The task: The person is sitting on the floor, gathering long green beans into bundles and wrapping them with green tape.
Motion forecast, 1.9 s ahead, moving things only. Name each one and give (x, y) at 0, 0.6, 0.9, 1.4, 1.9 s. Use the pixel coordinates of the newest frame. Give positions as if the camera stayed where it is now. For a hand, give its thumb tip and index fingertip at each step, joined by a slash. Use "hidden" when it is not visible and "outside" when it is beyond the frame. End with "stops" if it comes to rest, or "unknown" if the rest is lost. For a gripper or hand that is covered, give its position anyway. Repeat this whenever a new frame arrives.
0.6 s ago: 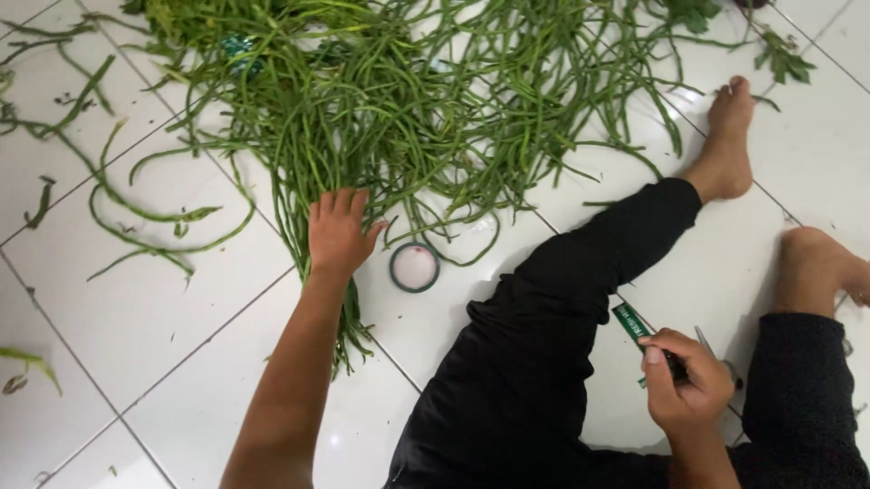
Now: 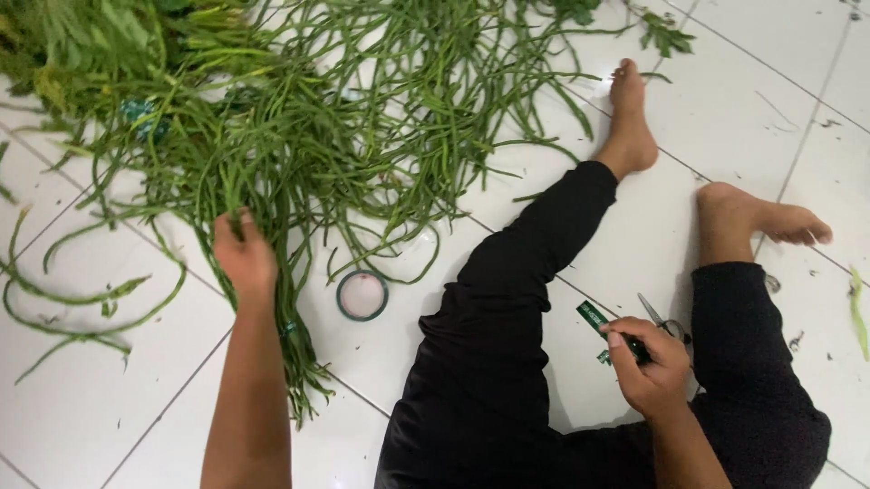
strip of green printed tape: (604, 326) (699, 343) (741, 365) (736, 361) (730, 360)
left hand: (244, 217)/(245, 211) (538, 275)/(528, 242) (568, 300)/(548, 296) (684, 244)/(646, 228) (763, 49)/(739, 42)
right hand: (611, 338)/(606, 330) (697, 374)/(704, 343) (722, 391)/(754, 357) (692, 383)/(748, 356) (686, 382)/(744, 354)

